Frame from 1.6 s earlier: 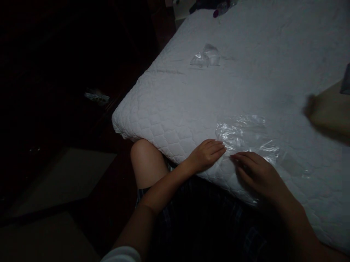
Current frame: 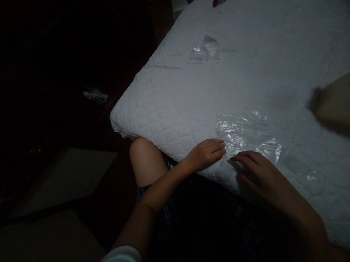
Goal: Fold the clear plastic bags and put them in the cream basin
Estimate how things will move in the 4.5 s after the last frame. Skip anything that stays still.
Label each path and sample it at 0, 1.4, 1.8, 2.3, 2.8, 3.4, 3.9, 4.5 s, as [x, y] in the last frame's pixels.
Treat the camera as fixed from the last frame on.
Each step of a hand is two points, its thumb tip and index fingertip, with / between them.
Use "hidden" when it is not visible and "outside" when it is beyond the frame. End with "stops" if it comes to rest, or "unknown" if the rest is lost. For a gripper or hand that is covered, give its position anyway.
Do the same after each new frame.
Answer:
left hand: [223, 155]/[225, 152] [223, 156]/[226, 154] [224, 156]/[225, 154] [227, 159]/[227, 154] [226, 160]/[227, 157] [227, 162]/[225, 159] [231, 156]/[225, 156] [231, 155]/[226, 155]
right hand: [241, 170]/[230, 161] [241, 158]/[242, 151] [243, 151]/[255, 145] [241, 164]/[238, 162] [239, 166]/[236, 165] [243, 161]/[241, 162] [243, 156]/[257, 155] [244, 157]/[239, 150]

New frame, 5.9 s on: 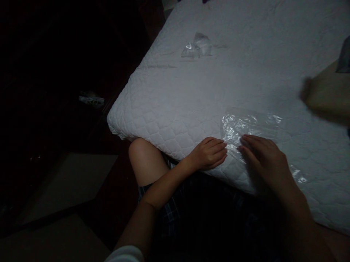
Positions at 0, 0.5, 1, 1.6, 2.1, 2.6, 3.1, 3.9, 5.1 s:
large clear plastic bag: [252, 132] [251, 136] [251, 138] [251, 138] [251, 139] [251, 140] [252, 141] [251, 139] [252, 138]
left hand: [225, 157]/[227, 153] [225, 157]/[230, 153] [226, 156]/[226, 154] [227, 157]/[230, 153] [227, 159]/[231, 157] [226, 160]/[231, 158] [227, 161]/[231, 159] stops
right hand: [242, 148]/[238, 138] [251, 162]/[243, 156] [249, 177]/[236, 170] [245, 171]/[237, 167] [243, 173]/[238, 164] [243, 174]/[237, 166] [244, 174]/[239, 170] [250, 157]/[253, 146] [238, 160]/[237, 143]

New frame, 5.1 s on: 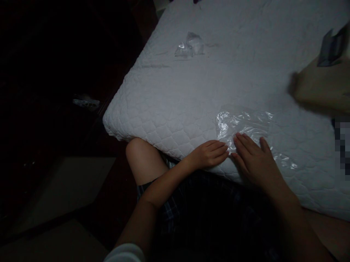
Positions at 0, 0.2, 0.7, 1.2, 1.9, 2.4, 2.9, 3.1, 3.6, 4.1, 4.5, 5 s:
left hand: [225, 157]/[227, 155] [224, 157]/[227, 155] [222, 161]/[228, 154] [222, 153]/[222, 150] [220, 152]/[225, 148] [224, 159]/[230, 154] stops
right hand: [232, 154]/[231, 137] [234, 154]/[232, 137] [264, 149]/[262, 140] [258, 150]/[255, 142] [260, 154]/[259, 143] [248, 163]/[239, 156] [245, 164]/[237, 157] [244, 162]/[240, 158] [244, 150]/[246, 149] [240, 144]/[244, 145] [241, 144]/[242, 144] [235, 151]/[232, 139]

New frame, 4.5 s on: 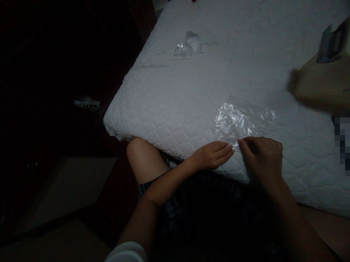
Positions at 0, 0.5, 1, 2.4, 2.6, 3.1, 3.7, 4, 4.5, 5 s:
left hand: [226, 156]/[233, 153] [226, 157]/[231, 155] [226, 157]/[232, 154] [227, 158]/[237, 152] [229, 158]/[237, 152] [229, 159]/[237, 152] [228, 158]/[237, 152] [228, 159]/[237, 152] [225, 157]/[234, 152] [211, 143]/[218, 134]
right hand: [240, 142]/[241, 142] [235, 149]/[232, 137] [247, 149]/[243, 137] [260, 157]/[256, 154] [260, 154]/[256, 151] [247, 145]/[255, 141] [252, 146]/[252, 141] [245, 150]/[241, 145] [253, 150]/[252, 144] [244, 157]/[242, 153]

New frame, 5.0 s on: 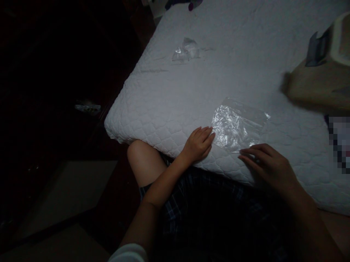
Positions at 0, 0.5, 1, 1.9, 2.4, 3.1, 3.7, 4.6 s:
large clear plastic bag: [239, 126] [233, 129] [232, 131] [234, 130] [233, 131] [234, 133] [236, 133] [232, 133]
left hand: [210, 144]/[216, 135] [215, 151]/[216, 145] [207, 136]/[209, 132] [209, 111]/[208, 110] [208, 111]/[209, 109] [203, 113]/[208, 113] [216, 122]/[219, 116] [217, 125]/[215, 123]
right hand: [242, 157]/[240, 153] [255, 151]/[252, 147] [262, 140]/[264, 134] [244, 113]/[249, 108] [248, 112]/[249, 106] [252, 114]/[250, 113] [255, 115]/[249, 115] [232, 131]/[232, 118]

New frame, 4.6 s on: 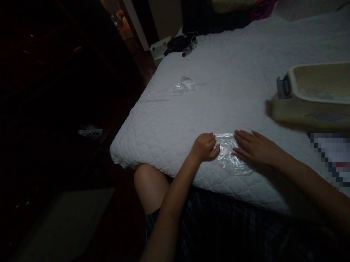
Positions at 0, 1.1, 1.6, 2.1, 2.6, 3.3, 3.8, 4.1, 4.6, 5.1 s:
left hand: [219, 146]/[217, 144] [218, 144]/[217, 144] [215, 137]/[209, 139] [215, 140]/[212, 142] [213, 138]/[210, 140] [216, 139]/[210, 139] [212, 139]/[208, 137] [212, 139]/[209, 134] [210, 138]/[209, 139] [209, 141]/[211, 140]
right hand: [234, 151]/[231, 139] [248, 133]/[255, 137] [246, 140]/[252, 137] [246, 143]/[251, 139] [242, 140]/[246, 143] [241, 143]/[245, 142] [239, 140]/[242, 140] [240, 141]/[241, 140] [246, 143]/[240, 142] [239, 144]/[236, 143]

